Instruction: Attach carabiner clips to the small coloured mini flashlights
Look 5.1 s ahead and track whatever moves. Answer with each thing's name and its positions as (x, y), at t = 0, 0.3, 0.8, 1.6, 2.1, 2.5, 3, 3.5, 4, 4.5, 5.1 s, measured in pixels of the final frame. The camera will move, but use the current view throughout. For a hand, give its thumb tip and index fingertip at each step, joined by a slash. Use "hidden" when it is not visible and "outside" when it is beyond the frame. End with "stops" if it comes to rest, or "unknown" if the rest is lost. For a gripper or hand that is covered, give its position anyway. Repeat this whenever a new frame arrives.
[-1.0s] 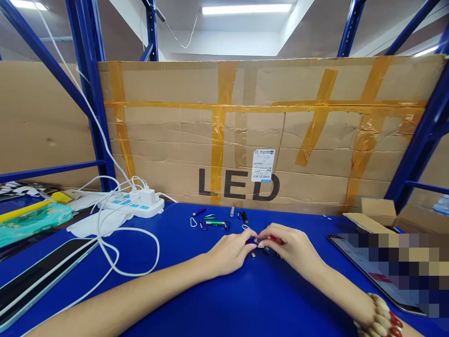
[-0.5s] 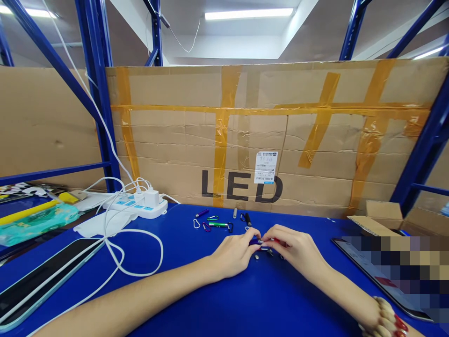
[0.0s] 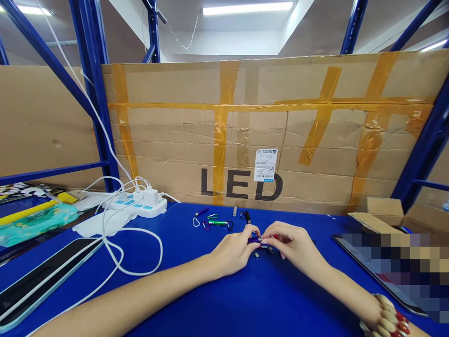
left hand: (257, 244)/(261, 236) (258, 245)/(262, 238) (258, 247)/(263, 240) (258, 245)/(264, 244) (259, 245)/(266, 244) (258, 246)/(265, 242) (259, 247)/(265, 244) (259, 248)/(266, 244) (259, 245)/(266, 243) (257, 241)/(262, 239) (257, 243)/(261, 241)

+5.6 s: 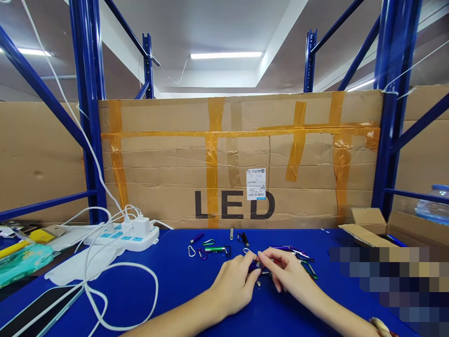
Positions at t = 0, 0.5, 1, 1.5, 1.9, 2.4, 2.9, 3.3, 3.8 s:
purple mini flashlight: (255, 264) (254, 264) (252, 263) (253, 264) (255, 264) (260, 274) (260, 276) (259, 274) (257, 267)
left hand: (257, 271)/(261, 266) (258, 268)/(261, 267) (257, 265)/(258, 267) (257, 266)/(260, 270) (257, 268)/(261, 267) (260, 277)/(260, 285) (260, 280)/(261, 286) (261, 279)/(269, 283) (260, 271)/(265, 274)
right hand: (258, 254)/(255, 265) (258, 254)/(255, 263) (257, 257)/(252, 257) (257, 259)/(254, 261) (258, 257)/(254, 261) (262, 273)/(266, 276) (260, 275)/(266, 282) (258, 274)/(269, 285) (257, 264)/(268, 279)

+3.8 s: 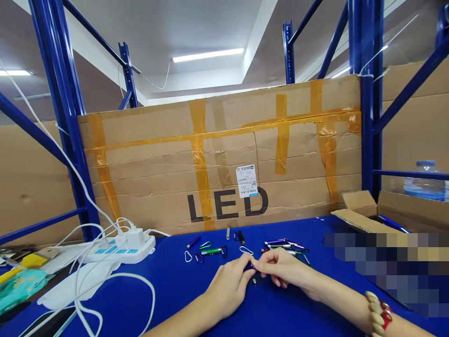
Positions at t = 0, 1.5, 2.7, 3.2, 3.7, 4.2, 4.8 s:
purple mini flashlight: (250, 266) (237, 258) (238, 259) (235, 258) (235, 257) (240, 261) (242, 265)
left hand: (253, 269)/(258, 272) (240, 264)/(239, 264) (238, 270)/(240, 261) (238, 263)/(239, 256) (237, 267)/(239, 256) (245, 265)/(245, 260) (246, 265)/(248, 268)
right hand: (248, 263)/(262, 276) (270, 235)/(265, 235) (273, 230)/(275, 235) (283, 248)/(284, 248) (275, 272)/(268, 271) (275, 270)/(272, 271) (274, 270)/(273, 272)

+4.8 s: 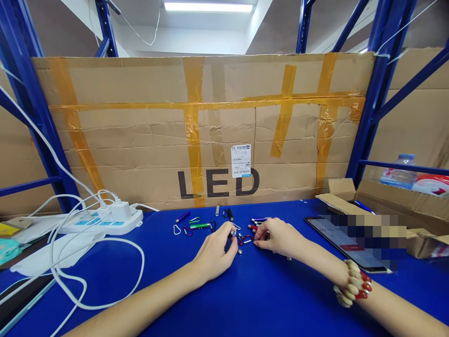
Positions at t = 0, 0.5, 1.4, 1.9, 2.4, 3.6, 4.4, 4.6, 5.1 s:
silver button battery: (255, 242) (254, 245) (248, 246) (247, 239) (223, 239) (218, 242) hidden hidden hidden
left hand: (234, 238)/(236, 241) (233, 240)/(236, 240) (233, 243)/(237, 238) (233, 242)/(236, 241) (235, 247)/(236, 246) stops
right hand: (259, 243)/(257, 245) (261, 247)/(258, 246) (258, 242)/(256, 245) (256, 236)/(254, 241) (241, 240)/(233, 239) (242, 239)/(237, 238) (240, 241)/(236, 240) (241, 241)/(235, 240) (238, 244)/(234, 243)

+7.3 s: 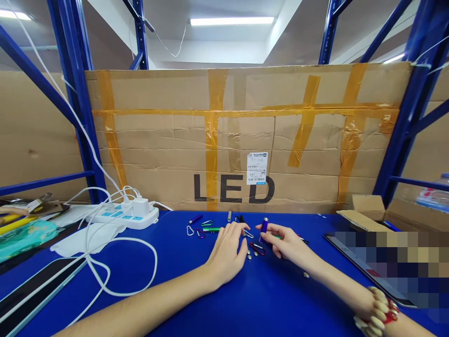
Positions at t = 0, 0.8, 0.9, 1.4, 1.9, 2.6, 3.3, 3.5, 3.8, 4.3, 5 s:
silver mini flashlight: hidden (246, 245) (245, 245) (246, 241) (247, 240) (248, 242) (248, 245) (249, 245) (242, 235) (248, 239) (249, 239)
left hand: (243, 240)/(252, 232) (244, 242)/(249, 244) (247, 242)/(249, 245) (252, 243)/(250, 244) (253, 243)/(252, 244) (252, 243)/(253, 250) (249, 249)/(255, 250) (250, 248)/(254, 251) (246, 235)/(246, 242) (251, 242)/(251, 248) (251, 242)/(251, 249)
right hand: (260, 232)/(255, 232) (259, 253)/(255, 254) (259, 253)/(253, 252) (259, 259)/(259, 258) (260, 235)/(257, 237) (257, 243)/(252, 244) (254, 250)/(250, 251) (255, 250)/(251, 250) (256, 255)/(250, 245) (256, 260)/(252, 261) (258, 253)/(257, 256)

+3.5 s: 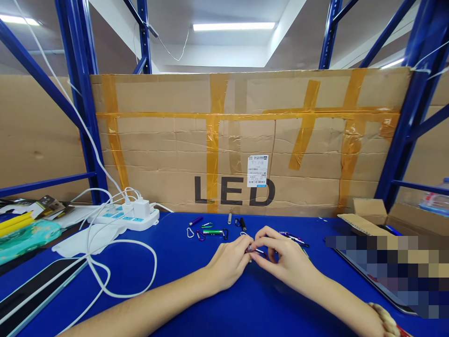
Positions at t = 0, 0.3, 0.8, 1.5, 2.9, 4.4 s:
silver mini flashlight: (249, 248) (242, 237) (248, 242) (249, 242) (245, 249) (241, 244)
silver button battery: (250, 260) (250, 260) (252, 262) (253, 259) (247, 248) hidden
left hand: (250, 251)/(254, 254) (246, 238)/(246, 245) (251, 245)/(251, 251) (251, 245)/(251, 252) (247, 251)/(252, 253) (248, 240)/(245, 251)
right hand: (254, 253)/(251, 253) (256, 259)/(249, 248) (256, 263)/(252, 264) (258, 256)/(257, 260) (255, 252)/(245, 249) (255, 253)/(250, 251)

